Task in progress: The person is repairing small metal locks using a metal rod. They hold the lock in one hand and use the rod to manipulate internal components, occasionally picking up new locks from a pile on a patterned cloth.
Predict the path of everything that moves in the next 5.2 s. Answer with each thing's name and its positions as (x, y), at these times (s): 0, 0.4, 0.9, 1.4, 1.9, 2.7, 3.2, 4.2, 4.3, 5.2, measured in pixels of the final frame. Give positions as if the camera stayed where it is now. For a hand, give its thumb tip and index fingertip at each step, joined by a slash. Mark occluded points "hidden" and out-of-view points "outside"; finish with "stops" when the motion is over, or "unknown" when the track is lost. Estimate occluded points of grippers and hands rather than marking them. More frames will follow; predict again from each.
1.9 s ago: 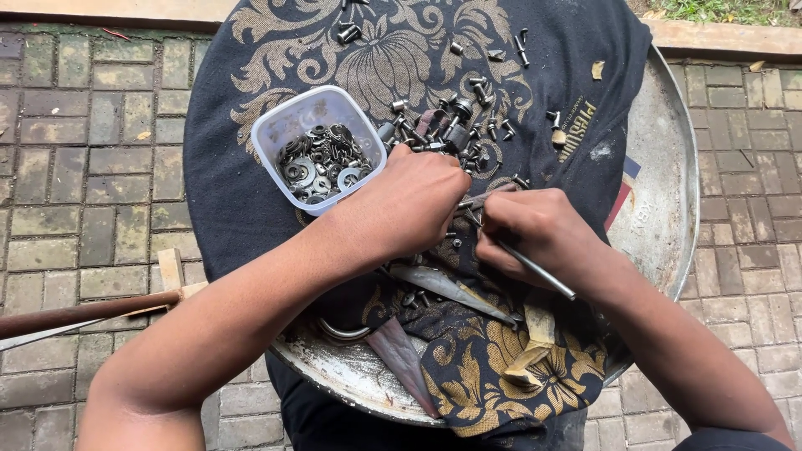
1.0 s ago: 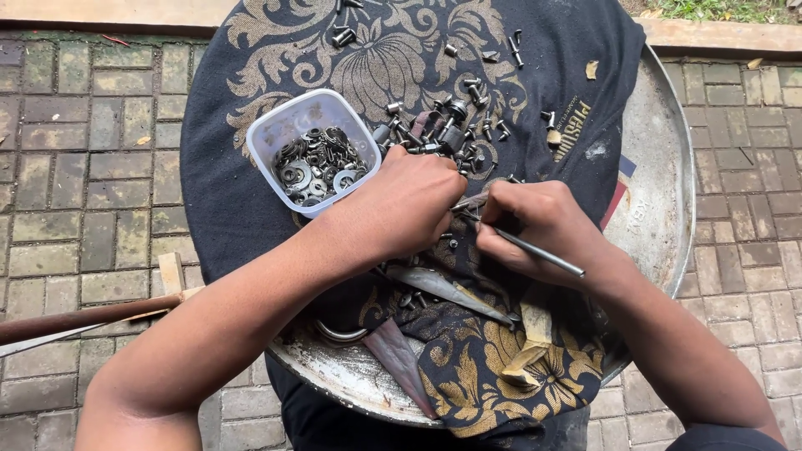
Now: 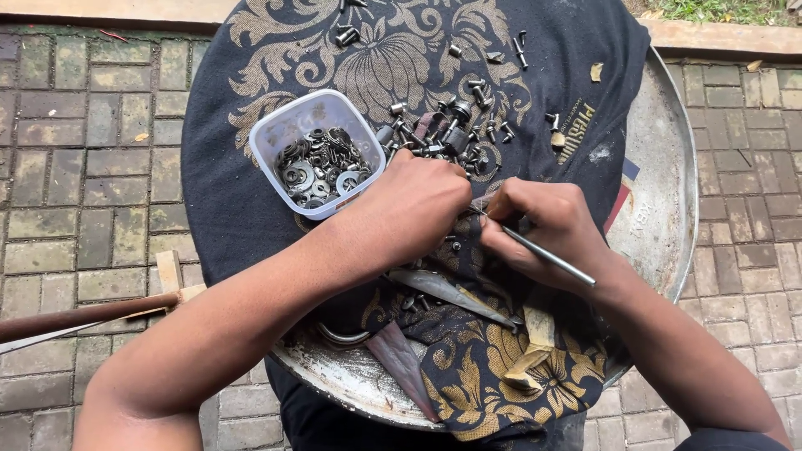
left hand: (446, 191)/(453, 206) (446, 192)/(451, 209) (449, 191)/(452, 208) (447, 192)/(451, 208) (447, 190)/(453, 208) (445, 192)/(452, 207) (444, 201)/(451, 208) (447, 210)/(448, 206) stops
right hand: (482, 217)/(501, 226) (480, 220)/(501, 229) (477, 232)/(501, 239) (482, 223)/(501, 230) (482, 227)/(504, 239) (481, 221)/(501, 231) (489, 221)/(504, 224) (477, 231)/(502, 233) stops

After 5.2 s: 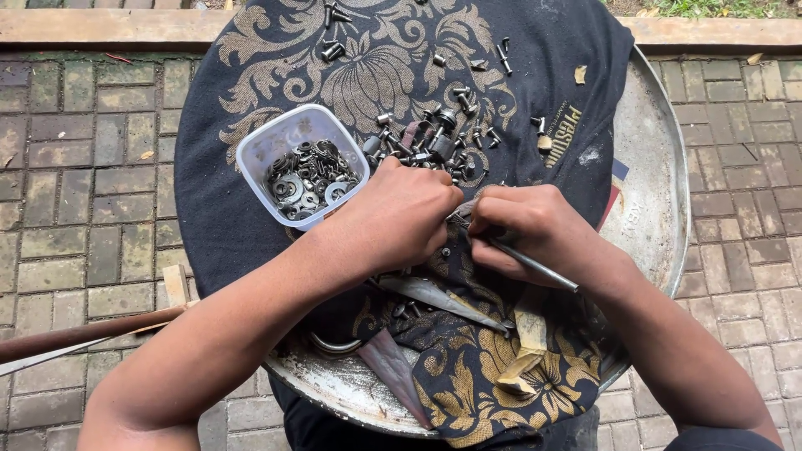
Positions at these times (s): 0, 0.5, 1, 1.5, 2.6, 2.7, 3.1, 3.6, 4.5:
thin metal rod: (519, 257) (526, 249) (525, 242) (526, 240) (520, 238) (529, 229) (523, 233) (526, 225) (530, 231)
left hand: (436, 221)/(439, 212) (435, 222)/(439, 211) (432, 219)/(434, 215) (432, 209)/(431, 216) (434, 205)/(432, 215) (433, 207)/(433, 217) (435, 205)/(432, 216) (432, 200)/(431, 209) (435, 216)/(433, 213)
right hand: (463, 240)/(484, 240) (471, 230)/(487, 234) (474, 227)/(493, 228) (467, 228)/(495, 230) (463, 237)/(496, 237) (467, 223)/(496, 225) (462, 226)/(494, 227) (470, 217)/(490, 222) (469, 221)/(494, 226)

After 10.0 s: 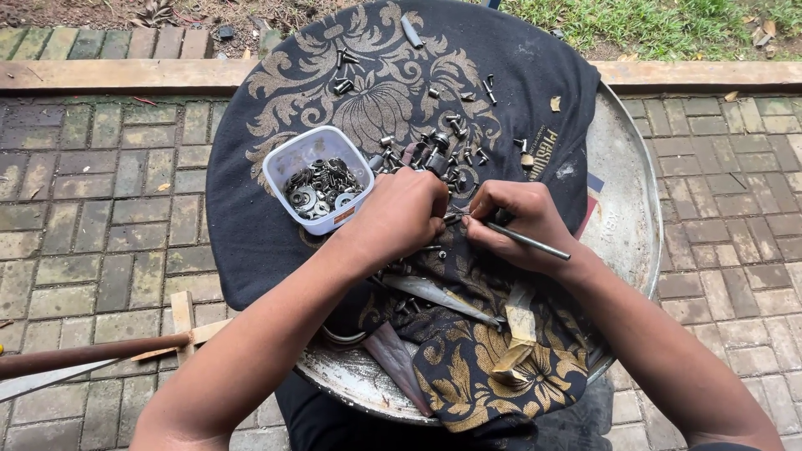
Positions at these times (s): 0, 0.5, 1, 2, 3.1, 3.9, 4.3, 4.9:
thin metal rod: (514, 236) (507, 238) (506, 243) (505, 240) (507, 239) (515, 231) (519, 218) (515, 220)
left hand: (440, 223)/(439, 220) (439, 220)/(438, 222) (440, 224)/(442, 221) (440, 220)/(447, 205) (439, 218)/(458, 180) (439, 220)/(456, 181) (438, 224)/(455, 185) (436, 222)/(457, 189)
right hand: (461, 220)/(481, 224) (459, 227)/(483, 231) (459, 233)/(479, 235) (457, 230)/(480, 233) (458, 231)/(475, 233) (461, 221)/(479, 228) (468, 209)/(489, 219) (475, 196)/(493, 223)

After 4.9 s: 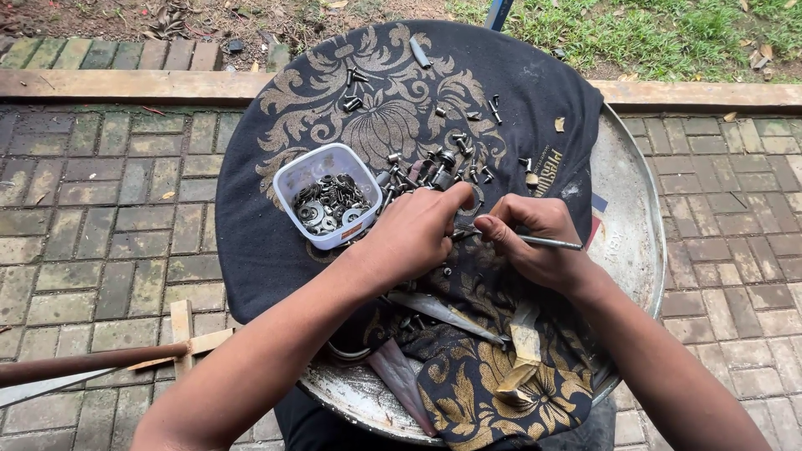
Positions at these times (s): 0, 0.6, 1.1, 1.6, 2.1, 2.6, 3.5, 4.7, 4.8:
right hand: (481, 214)/(498, 241) (476, 231)/(502, 250) (477, 232)/(501, 248) (478, 228)/(501, 249) (476, 231)/(502, 249) (481, 225)/(503, 246) (478, 222)/(502, 244) (478, 230)/(505, 247) (477, 236)/(502, 248)

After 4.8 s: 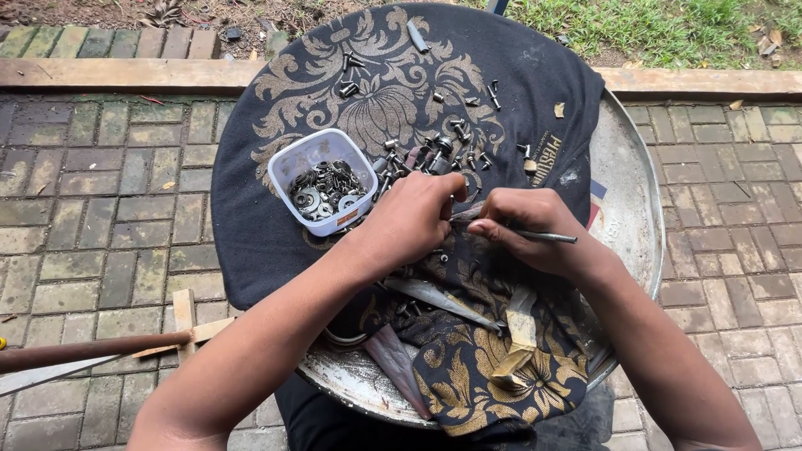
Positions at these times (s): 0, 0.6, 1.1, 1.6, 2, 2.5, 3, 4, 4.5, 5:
right hand: (474, 223)/(499, 235) (478, 228)/(499, 238) (474, 235)/(491, 242) (477, 229)/(488, 229) (474, 237)/(494, 238) (479, 225)/(490, 228) (473, 235)/(493, 234) (472, 232)/(494, 233) (472, 242)/(493, 240) (475, 233)/(488, 234)

